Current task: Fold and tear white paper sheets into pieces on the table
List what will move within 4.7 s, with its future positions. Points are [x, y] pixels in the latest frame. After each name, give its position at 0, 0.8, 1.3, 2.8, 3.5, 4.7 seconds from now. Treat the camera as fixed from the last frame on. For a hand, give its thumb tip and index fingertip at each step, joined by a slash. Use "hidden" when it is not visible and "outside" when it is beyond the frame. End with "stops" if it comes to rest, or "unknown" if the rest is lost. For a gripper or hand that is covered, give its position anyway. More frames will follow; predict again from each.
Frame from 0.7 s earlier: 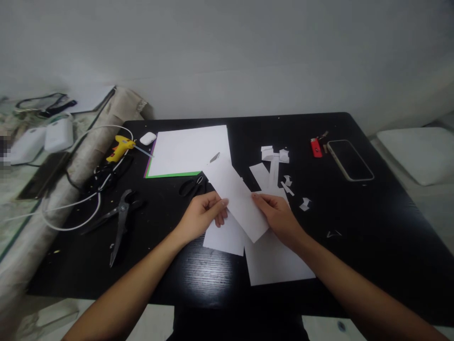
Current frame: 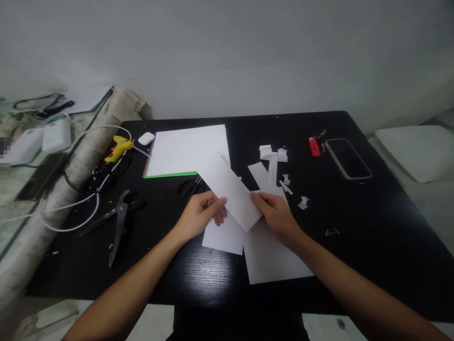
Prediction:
folded white paper sheet: [230, 193] [224, 185] [220, 182] [273, 241] [235, 252] [232, 247]
left hand: [228, 199]/[225, 212] [226, 195]/[224, 209] [239, 214]/[235, 223] [220, 200]/[220, 197] [233, 209]/[233, 202] [230, 201]/[229, 198]

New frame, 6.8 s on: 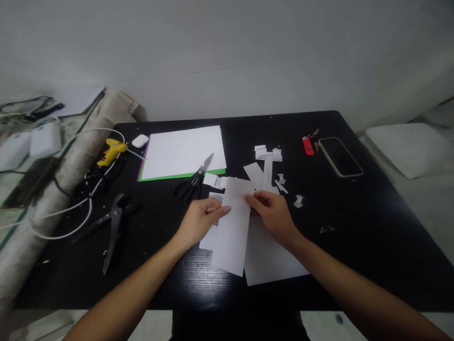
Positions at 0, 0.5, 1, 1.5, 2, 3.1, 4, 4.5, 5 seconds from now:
folded white paper sheet: [233, 224] [237, 220] [239, 215] [244, 209] [246, 202] [251, 199] [231, 197] [248, 260] [245, 248]
left hand: [231, 207]/[225, 217] [232, 208]/[226, 218] [232, 209]/[227, 217] [232, 210]/[229, 217] [231, 209]/[228, 215] [231, 208]/[229, 215] [207, 191]/[207, 194] [228, 225]/[229, 227] [231, 223]/[231, 225]
right hand: [243, 195]/[245, 202] [238, 202]/[238, 207] [241, 199]/[239, 199] [246, 192]/[245, 193] [246, 193]/[245, 194] [243, 196]/[242, 197] [256, 190]/[253, 178] [242, 219]/[236, 217] [235, 228]/[238, 228]

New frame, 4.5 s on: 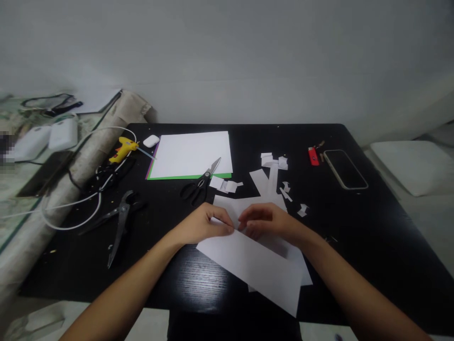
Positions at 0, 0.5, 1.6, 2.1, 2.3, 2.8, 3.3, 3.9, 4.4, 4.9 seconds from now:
folded white paper sheet: [252, 264] [249, 252] [232, 213] [237, 232] [240, 231] [238, 254] [243, 250] [246, 223] [238, 229] [257, 253]
left hand: [233, 229]/[233, 231] [235, 227]/[235, 228] [216, 200]/[214, 203] [224, 216]/[221, 219] [224, 215]/[221, 218] [231, 237]/[234, 239] [220, 235]/[224, 238] [205, 196]/[205, 199] [220, 197]/[217, 199] [238, 217]/[235, 218]
right hand: [247, 223]/[241, 221] [239, 231]/[242, 232] [258, 194]/[258, 199] [245, 220]/[244, 216] [247, 216]/[246, 219] [240, 235]/[242, 238] [246, 229]/[249, 231] [255, 208]/[257, 212] [243, 219]/[245, 217] [238, 221]/[241, 223]

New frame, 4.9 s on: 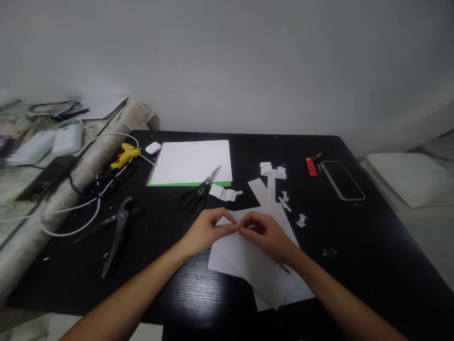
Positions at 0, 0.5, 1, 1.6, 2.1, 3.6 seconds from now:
folded white paper sheet: [257, 265] [235, 241] [218, 219] [223, 217] [241, 243] [222, 210]
left hand: [238, 226]/[235, 227] [219, 207]/[216, 209] [201, 191]/[198, 192] [206, 196]/[203, 197] [227, 215]/[223, 216] [202, 188]/[198, 189]
right hand: [238, 231]/[240, 233] [244, 232]/[244, 233] [251, 223]/[253, 224] [253, 213]/[253, 212] [243, 232]/[242, 233] [260, 214]/[268, 217]

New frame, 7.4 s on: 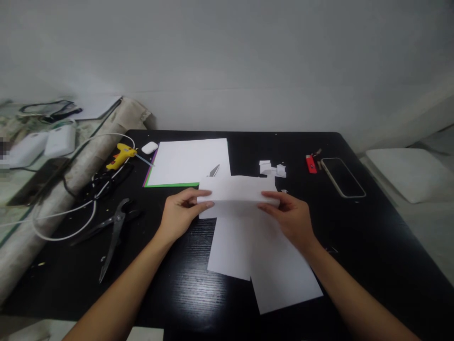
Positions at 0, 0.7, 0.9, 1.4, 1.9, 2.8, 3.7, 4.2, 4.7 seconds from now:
folded white paper sheet: [238, 196] [234, 233] [238, 272] [248, 271] [232, 214] [225, 257] [252, 219] [230, 266] [229, 265]
left hand: [213, 203]/[210, 193] [201, 198]/[199, 199] [221, 210]/[216, 213] [226, 211]/[222, 225] [202, 195]/[200, 204] [232, 230]/[223, 237] [217, 219]/[212, 226] [236, 230]/[230, 237] [235, 229]/[230, 232]
right hand: [258, 204]/[261, 194] [264, 212]/[256, 208] [247, 228]/[236, 225] [236, 230]/[240, 244] [260, 199]/[258, 205] [256, 202]/[256, 209] [275, 187]/[275, 193] [241, 219]/[243, 227] [241, 220]/[242, 227]

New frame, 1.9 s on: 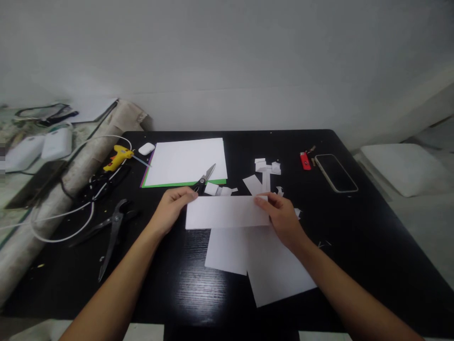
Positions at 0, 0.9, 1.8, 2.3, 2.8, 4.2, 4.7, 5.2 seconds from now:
folded white paper sheet: [228, 211] [221, 253] [247, 215] [226, 261] [225, 261] [243, 217] [221, 255] [217, 266]
left hand: [199, 194]/[196, 203] [228, 227]/[219, 234] [213, 216]/[209, 223] [231, 227]/[226, 234] [231, 226]/[226, 229] [200, 213]/[197, 216] [229, 229]/[223, 233] [230, 244]/[227, 245]
right hand: [254, 196]/[252, 202] [250, 199]/[250, 205] [269, 184]/[269, 190] [236, 216]/[239, 224] [236, 217]/[238, 224] [260, 192]/[261, 195] [238, 219]/[236, 221] [235, 241]/[235, 239]

